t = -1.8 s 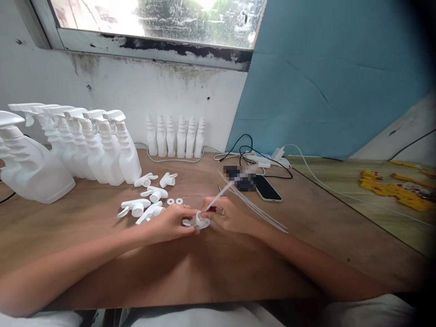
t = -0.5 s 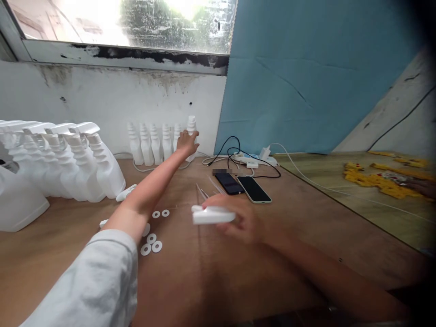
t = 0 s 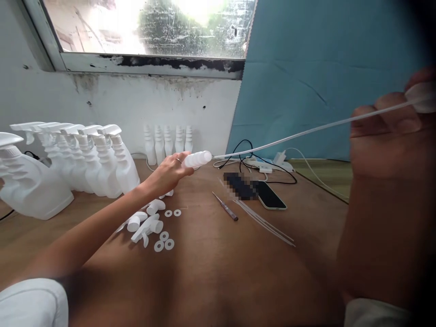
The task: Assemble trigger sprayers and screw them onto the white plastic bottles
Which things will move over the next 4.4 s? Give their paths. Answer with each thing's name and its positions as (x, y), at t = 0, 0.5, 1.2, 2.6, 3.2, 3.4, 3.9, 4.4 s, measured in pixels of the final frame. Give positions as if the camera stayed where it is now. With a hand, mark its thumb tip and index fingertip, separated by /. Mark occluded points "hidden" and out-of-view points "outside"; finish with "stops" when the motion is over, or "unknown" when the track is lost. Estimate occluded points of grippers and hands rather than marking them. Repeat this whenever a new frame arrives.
white plastic bottle: (192, 162) (206, 179) (205, 204) (195, 212) stops
white trigger sprayer with tube: (269, 175) (370, 76) (210, 155) (202, 157) stops
left hand: (181, 170)/(190, 173) (196, 192)/(201, 198) (206, 219)/(209, 223) (187, 170)/(177, 182) (186, 171)/(179, 182) (185, 171)/(180, 182) (187, 171)/(177, 182) (188, 171)/(172, 183)

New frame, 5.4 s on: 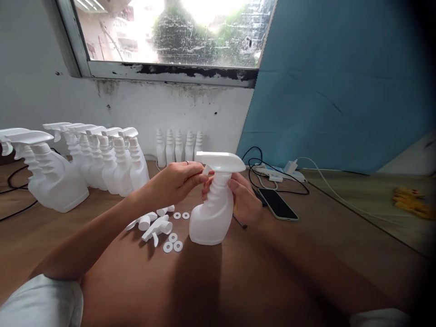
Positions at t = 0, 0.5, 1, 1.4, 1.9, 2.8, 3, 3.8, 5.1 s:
white plastic bottle: (211, 215) (212, 214) (213, 216) (213, 216) (213, 216) (214, 217) (214, 218) (216, 218) (209, 195)
white trigger sprayer with tube: (220, 163) (221, 163) (220, 162) (220, 163) (222, 163) (222, 164) (222, 165) (226, 167) (234, 139)
left hand: (204, 176)/(191, 187) (205, 176)/(188, 186) (205, 176)/(188, 186) (205, 177)/(187, 185) (206, 176)/(192, 187) (207, 178)/(193, 190) (206, 178)/(197, 191) (208, 179)/(199, 192) (201, 207)/(194, 200)
right hand: (228, 181)/(213, 176) (226, 181)/(213, 177) (226, 180)/(214, 177) (226, 181)/(214, 177) (220, 186)/(214, 178) (223, 183)/(214, 180) (219, 185)/(213, 180) (218, 186)/(215, 194) (253, 167)/(231, 149)

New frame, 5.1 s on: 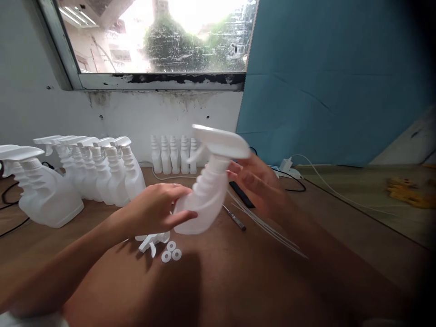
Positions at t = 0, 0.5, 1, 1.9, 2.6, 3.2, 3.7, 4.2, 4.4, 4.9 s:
white plastic bottle: (202, 202) (53, 191) (67, 195) (78, 196) stops
white trigger sprayer with tube: (221, 144) (39, 156) (31, 158) (48, 156) stops
white trigger sprayer: hidden (172, 198) (172, 198) (172, 198) (186, 200) (196, 229) (197, 231) (199, 229) (199, 229) (203, 227)
small white washer: (183, 222) (183, 222) (183, 222) (188, 225) (203, 206) (196, 224) (197, 225) (198, 224) (198, 222) hidden
left hand: (195, 214)/(189, 206) (86, 202)/(69, 216) (77, 204)/(60, 208) (88, 198)/(84, 194) (187, 204)/(188, 198) (199, 232)/(197, 224) (198, 234)/(196, 231) (197, 236)/(196, 233) (197, 234)/(195, 232) (196, 233)/(192, 230)
right hand: (241, 172)/(220, 154) (227, 196)/(222, 181) (199, 225)/(191, 216) (193, 228)/(187, 226) (208, 207)/(203, 208) (207, 231)/(198, 227) (205, 234)/(198, 230) (204, 232)/(200, 234) (205, 229)/(200, 233) (228, 210)/(230, 213)

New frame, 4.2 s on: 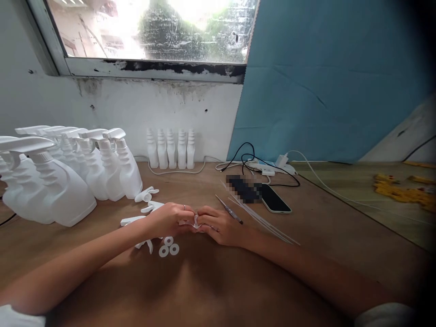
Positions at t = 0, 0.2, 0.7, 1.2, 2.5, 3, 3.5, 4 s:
thin translucent dip tube: hidden hidden hidden (247, 210) (198, 175) (199, 173) (198, 173) (182, 184)
right hand: (202, 226)/(197, 228) (202, 223)/(197, 227) (225, 204)/(226, 207) (238, 200)/(242, 202) (198, 210)/(199, 214) (197, 212)/(197, 216) (200, 211)/(198, 216) (195, 213)/(194, 220)

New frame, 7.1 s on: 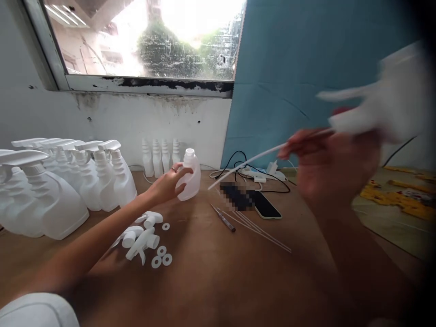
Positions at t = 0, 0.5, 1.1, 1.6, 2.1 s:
white plastic bottle: (189, 177) (194, 189) (194, 219) (190, 224) (190, 226)
white trigger sprayer: (388, 98) (319, 112) (205, 166) (195, 169) (195, 170)
thin translucent dip tube: (262, 154) (243, 150) hidden hidden hidden
left hand: (182, 185)/(191, 174) (184, 200)/(197, 194) (188, 196)/(181, 200) (186, 185)/(185, 193) (186, 185)/(184, 197)
right hand: (327, 140)/(331, 125) (282, 138)/(282, 126) (210, 185)/(199, 180) (203, 188)/(192, 184) (198, 193)/(193, 183)

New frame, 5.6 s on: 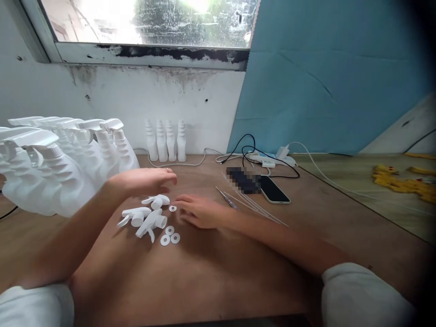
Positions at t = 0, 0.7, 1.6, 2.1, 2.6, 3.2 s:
white trigger sprayer: (157, 201) (190, 191) (198, 209) (203, 213) (198, 216) (208, 215)
small white washer: (172, 208) (200, 210) (207, 210) (203, 206) hidden hidden
left hand: (167, 190)/(170, 187) (191, 183)/(194, 183) (200, 199)/(194, 209) (199, 206)/(191, 215) (203, 215)/(198, 217) (206, 210)/(207, 208)
right hand: (182, 215)/(172, 206) (198, 208)/(202, 212) (208, 214)/(201, 209) (212, 211)/(203, 214) (205, 221)/(200, 221) (211, 213)/(203, 209)

